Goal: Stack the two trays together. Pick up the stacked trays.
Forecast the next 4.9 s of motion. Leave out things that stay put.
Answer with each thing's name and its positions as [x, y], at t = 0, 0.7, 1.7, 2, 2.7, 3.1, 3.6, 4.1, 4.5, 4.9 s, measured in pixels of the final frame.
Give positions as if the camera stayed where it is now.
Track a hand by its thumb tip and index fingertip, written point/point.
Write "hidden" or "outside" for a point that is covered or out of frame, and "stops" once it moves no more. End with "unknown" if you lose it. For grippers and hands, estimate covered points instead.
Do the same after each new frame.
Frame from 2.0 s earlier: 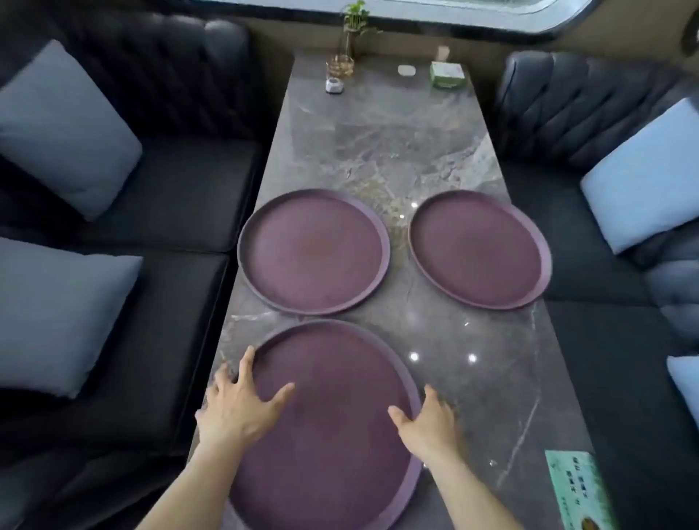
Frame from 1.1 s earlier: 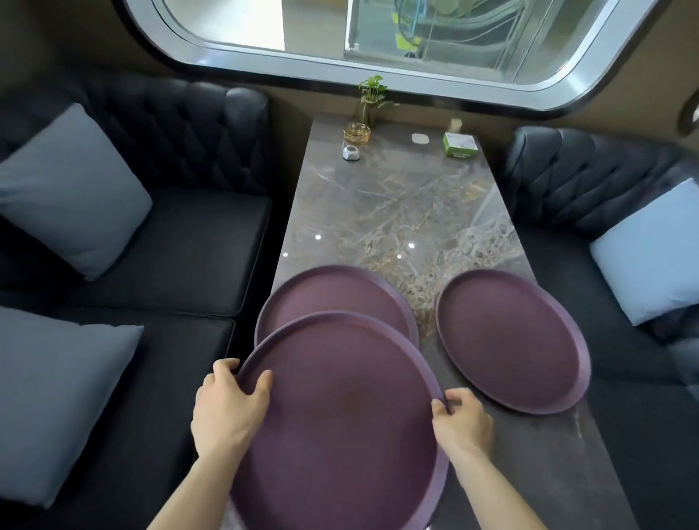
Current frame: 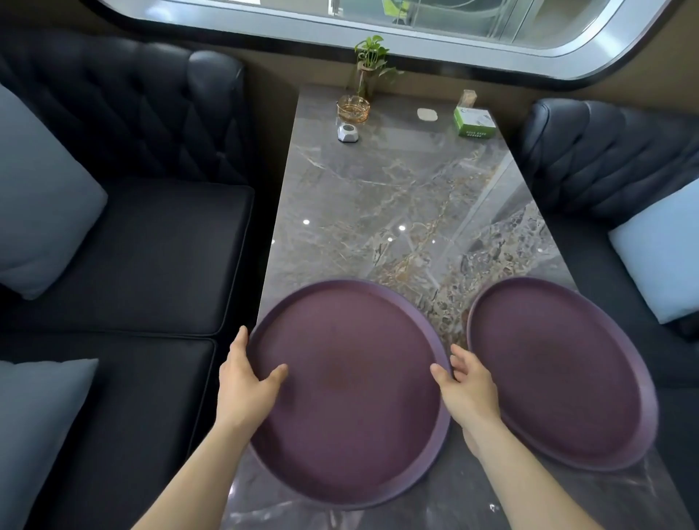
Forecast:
round purple tray: [348, 391] [347, 404] [575, 374] [575, 370] [559, 370] [555, 404] [557, 397] [560, 400] [601, 393] outside
left hand: [285, 368]/[243, 327] [284, 399]/[240, 370] [508, 353]/[457, 319] [505, 350]/[470, 323] [482, 352]/[460, 329] [486, 399]/[458, 380] [480, 364]/[457, 374] [483, 366]/[457, 356] [505, 350]/[471, 335] [577, 343]/[548, 297]
right hand: [433, 368]/[451, 348] [438, 416]/[452, 398] [657, 394]/[664, 374] [658, 386]/[656, 372] [640, 385]/[650, 372] [640, 412]/[638, 394] [639, 395]/[647, 415] [641, 417]/[654, 434] [695, 407]/[696, 411] outside

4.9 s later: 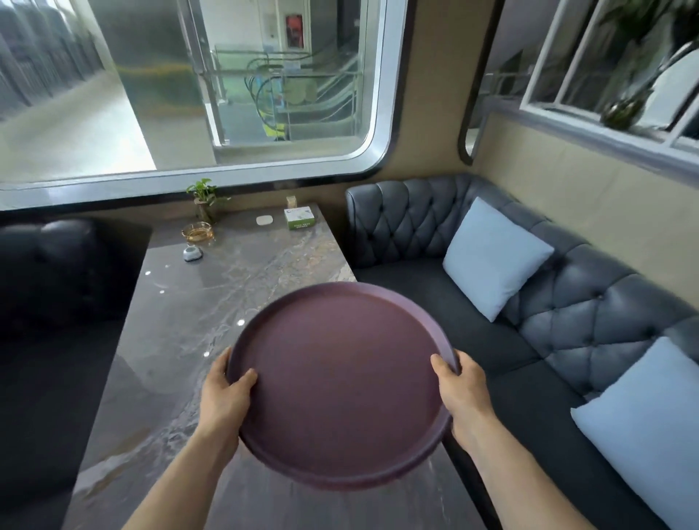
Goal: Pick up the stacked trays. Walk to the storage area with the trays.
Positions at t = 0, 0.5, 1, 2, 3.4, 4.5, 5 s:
round purple tray: [342, 381] [307, 437] outside hidden hidden hidden hidden
left hand: [254, 374]/[245, 349] [150, 415]/[155, 365] outside/[347, 465] unknown
right hand: [434, 356]/[433, 356] [488, 415]/[476, 407] outside unknown

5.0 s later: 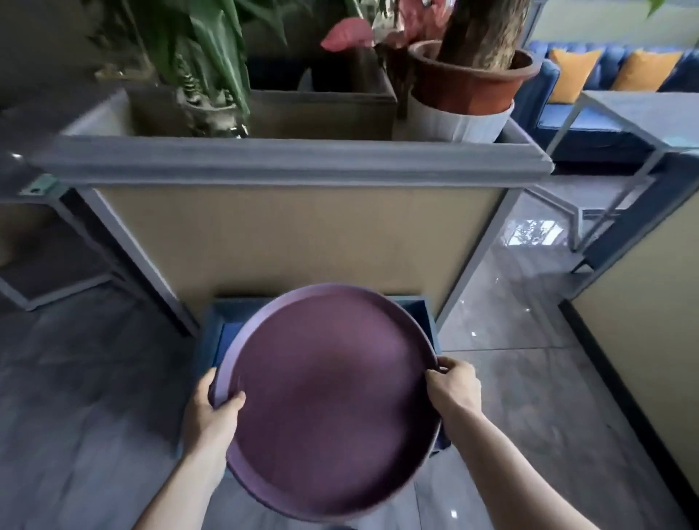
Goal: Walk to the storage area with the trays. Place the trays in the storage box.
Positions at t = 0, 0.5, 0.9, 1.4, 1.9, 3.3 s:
left hand: [242, 392]/[220, 367] [262, 390]/[239, 379] [264, 398]/[243, 386] [255, 399]/[237, 391] [263, 399]/[232, 384] [319, 425]/[293, 381]
right hand: [431, 381]/[422, 362] [419, 388]/[410, 378] [416, 387]/[408, 385] [410, 388]/[405, 385] [393, 391]/[408, 385] [351, 420]/[369, 388]

